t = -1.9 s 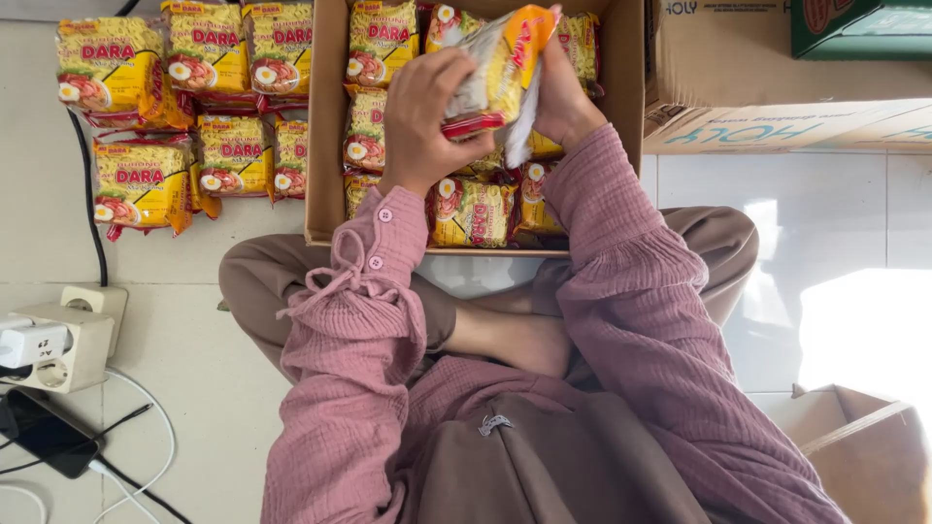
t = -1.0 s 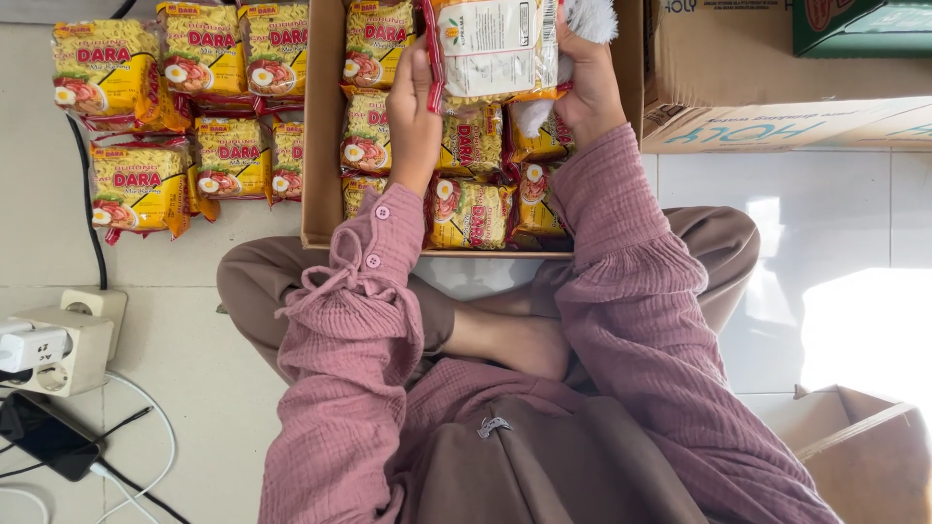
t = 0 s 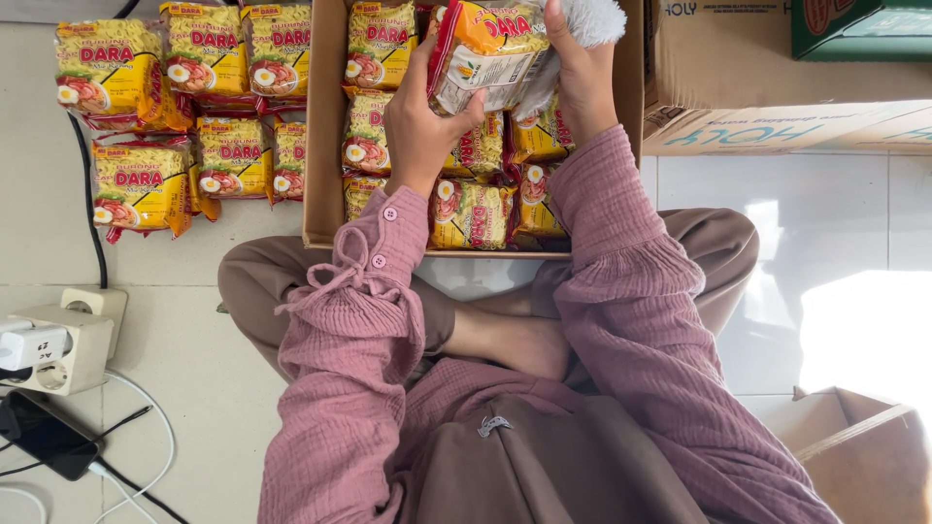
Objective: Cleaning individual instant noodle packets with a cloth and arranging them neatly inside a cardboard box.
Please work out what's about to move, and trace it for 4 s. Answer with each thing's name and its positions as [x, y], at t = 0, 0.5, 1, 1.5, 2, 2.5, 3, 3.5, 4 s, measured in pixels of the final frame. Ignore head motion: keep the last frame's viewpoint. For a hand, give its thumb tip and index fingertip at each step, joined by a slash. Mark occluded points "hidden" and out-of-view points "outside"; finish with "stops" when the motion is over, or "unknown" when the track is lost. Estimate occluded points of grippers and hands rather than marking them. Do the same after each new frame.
white fluffy cloth: [590, 23] [586, 24] [528, 46] [530, 75] [529, 78] [524, 106] [522, 99] [534, 64] [504, 43]
yellow instant noodle packet: [491, 55] [470, 47] [468, 54] [482, 57] [481, 50] [485, 54] [476, 49] [448, 45] [455, 55]
left hand: [484, 92]/[441, 46] [467, 78]/[428, 33] [475, 83]/[435, 34] [478, 94]/[449, 42] [443, 89]/[470, 55] [465, 89]/[479, 65] [437, 78]/[474, 51] [424, 85]/[449, 40] [436, 87]/[454, 39]
right hand: [549, 10]/outside [544, 12]/[535, 44] [534, 33]/[518, 27] [530, 15]/[507, 29] [536, 11]/[509, 25] [553, 17]/[486, 31] [523, 23]/[478, 38] [569, 11]/[537, 15] [500, 40]/[481, 60]

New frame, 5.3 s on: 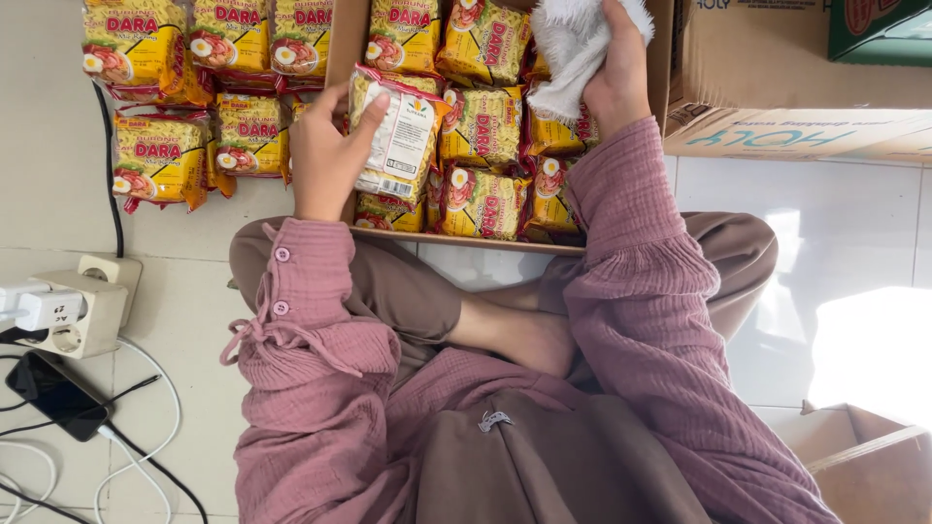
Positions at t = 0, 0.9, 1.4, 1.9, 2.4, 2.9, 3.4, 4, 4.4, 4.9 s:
white fluffy cloth: [574, 44] [568, 47] [492, 100] [455, 114] [452, 109] [462, 110] [460, 110] [450, 100] [522, 18] [542, 16]
yellow instant noodle packet: [393, 137] [378, 151] [444, 164] [415, 183] [407, 183] stops
left hand: [388, 97]/[367, 86] [349, 124]/[435, 111] [415, 105]/[443, 118] [409, 156]/[385, 102] [403, 138]/[399, 142] [430, 101]/[429, 69] [427, 100]/[426, 59] [421, 102]/[420, 57] [447, 96]/[428, 42] [444, 79]/[406, 27]
right hand: [601, 2]/outside outside [460, 129]/[452, 95] [433, 150]/[440, 120] [427, 149]/[432, 139] [431, 153]/[435, 139] [423, 154]/[449, 152] [449, 141]/[456, 146] [541, 2]/outside [504, 22]/[500, 24]

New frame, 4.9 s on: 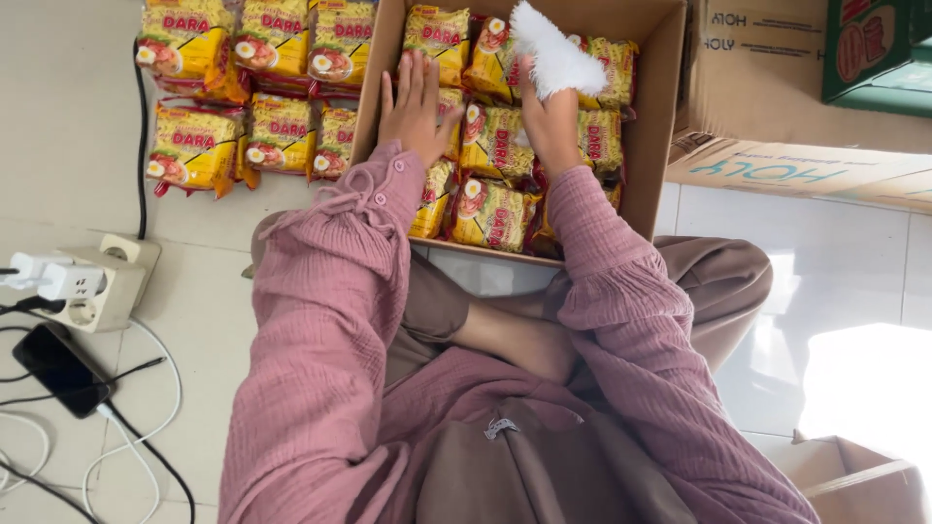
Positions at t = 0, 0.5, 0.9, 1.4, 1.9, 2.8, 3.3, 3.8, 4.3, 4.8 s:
white fluffy cloth: [555, 58] [540, 67] [531, 71] [532, 70] [533, 69] [529, 69] [529, 69] [529, 70] [526, 73] [542, 64]
yellow instant noodle packet: [184, 38] [184, 38] [184, 38] [184, 38] [184, 38] [189, 43] [205, 72] [284, 119] [294, 125] [278, 119]
left hand: [462, 107]/[431, 59] [239, 128]/[153, 125] [240, 165]/[172, 134] [243, 116]/[160, 111] [229, 65]/[159, 53] [221, 81]/[184, 59] [236, 107]/[204, 89] [294, 141]/[268, 118] [323, 153]/[268, 121] [315, 140]/[247, 123]
right hand: [521, 61]/[517, 62] [504, 73]/[511, 62] [496, 75]/[496, 85] [496, 79]/[499, 81] [494, 82]/[501, 80] [493, 81]/[500, 77] [492, 82]/[498, 82] [492, 83]/[498, 81] [484, 82]/[507, 117] [505, 70]/[512, 113]

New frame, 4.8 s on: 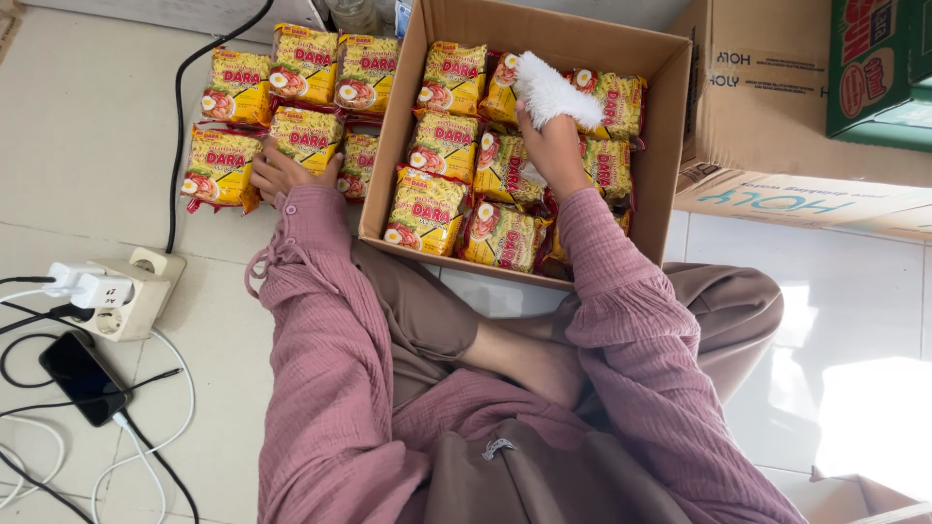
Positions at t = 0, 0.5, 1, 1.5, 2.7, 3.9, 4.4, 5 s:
white fluffy cloth: [553, 95] [600, 79] [592, 83] [590, 80] [585, 83] [542, 94] [557, 93] [546, 86]
yellow instant noodle packet: [221, 167] [221, 167] [228, 156] [221, 170] [297, 168] [277, 140] [505, 59] [496, 73]
left hand: [334, 159]/[272, 142] [228, 169]/[171, 200] [247, 175]/[207, 196] [206, 184]/[201, 209] [288, 198]/[234, 161] [205, 154]/[238, 150] [474, 26]/[484, 48] [470, 37]/[448, 65]
right hand: [518, 99]/[524, 139] [564, 82]/[565, 112] [557, 86]/[555, 112] [554, 84]/[557, 115] [548, 88]/[549, 111] [564, 79]/[568, 82] [580, 72]/[558, 71] [548, 87]/[530, 125]

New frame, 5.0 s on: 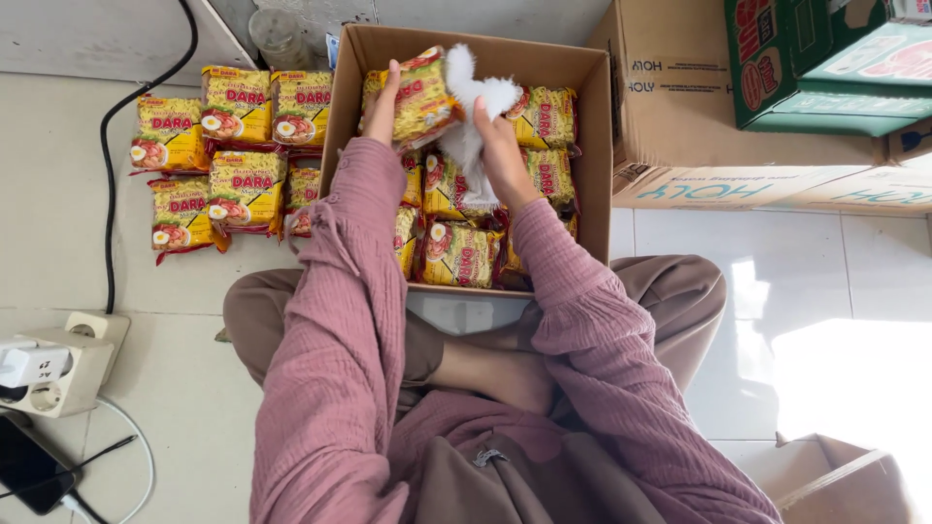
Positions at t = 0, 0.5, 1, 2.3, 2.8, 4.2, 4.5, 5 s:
white fluffy cloth: [475, 102] [494, 84] [471, 81] [482, 88] [481, 94] [481, 103] [495, 118] [491, 134]
yellow instant noodle packet: [417, 98] [445, 114] [405, 78] [411, 88] [411, 95] [409, 96] [449, 105] [467, 101]
left hand: [395, 62]/[380, 89] [450, 97]/[407, 82] [397, 65]/[363, 72] [393, 70]/[366, 86] [410, 77]/[370, 82] [418, 81]/[371, 68] [467, 121]/[423, 54] [476, 134]/[455, 63]
right hand: [476, 103]/[465, 140] [516, 84]/[464, 80] [469, 109]/[488, 145] [456, 109]/[468, 93] [456, 117]/[466, 101] [450, 125]/[469, 126] [488, 99]/[460, 115] [508, 81]/[492, 88]

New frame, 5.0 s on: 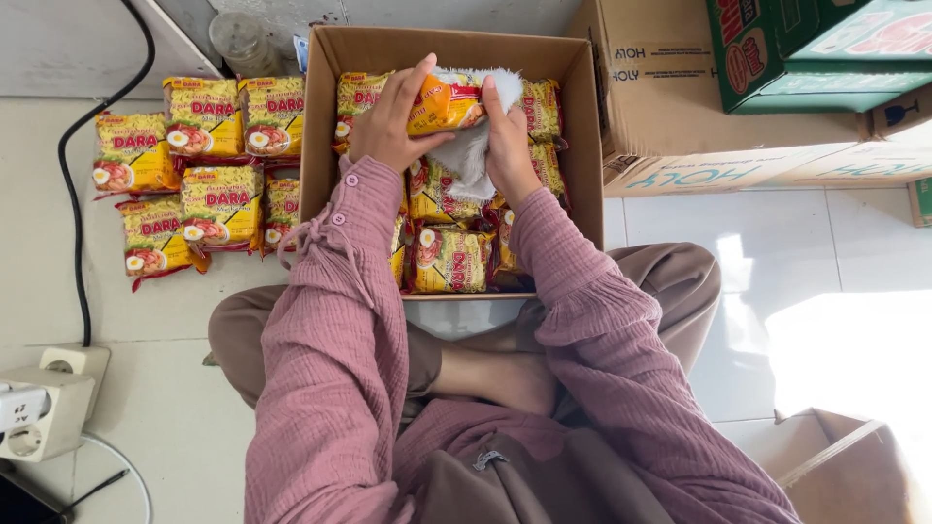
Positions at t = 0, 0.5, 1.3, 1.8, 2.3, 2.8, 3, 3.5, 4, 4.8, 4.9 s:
yellow instant noodle packet: [444, 102] [437, 106] [425, 100] [424, 100] [425, 98] [423, 98] [422, 99] [422, 96] [410, 91] [422, 90] [426, 92]
left hand: [456, 134]/[429, 64] [445, 136]/[419, 70] [420, 118]/[408, 71] [411, 117]/[408, 73] [403, 110]/[405, 71] [400, 108]/[402, 73] [398, 113]/[402, 73] [388, 109]/[401, 70] [396, 86]/[412, 70] [417, 102]/[400, 63] [423, 109]/[402, 64]
right hand: [486, 79]/[469, 87] [480, 85]/[476, 94] [463, 89]/[468, 84] [466, 88]/[469, 84] [464, 85]/[466, 83] [466, 88]/[469, 82] [463, 88]/[467, 84] [492, 72]/[488, 85] [455, 87]/[458, 85] [464, 86]/[469, 73] [467, 82]/[470, 76]

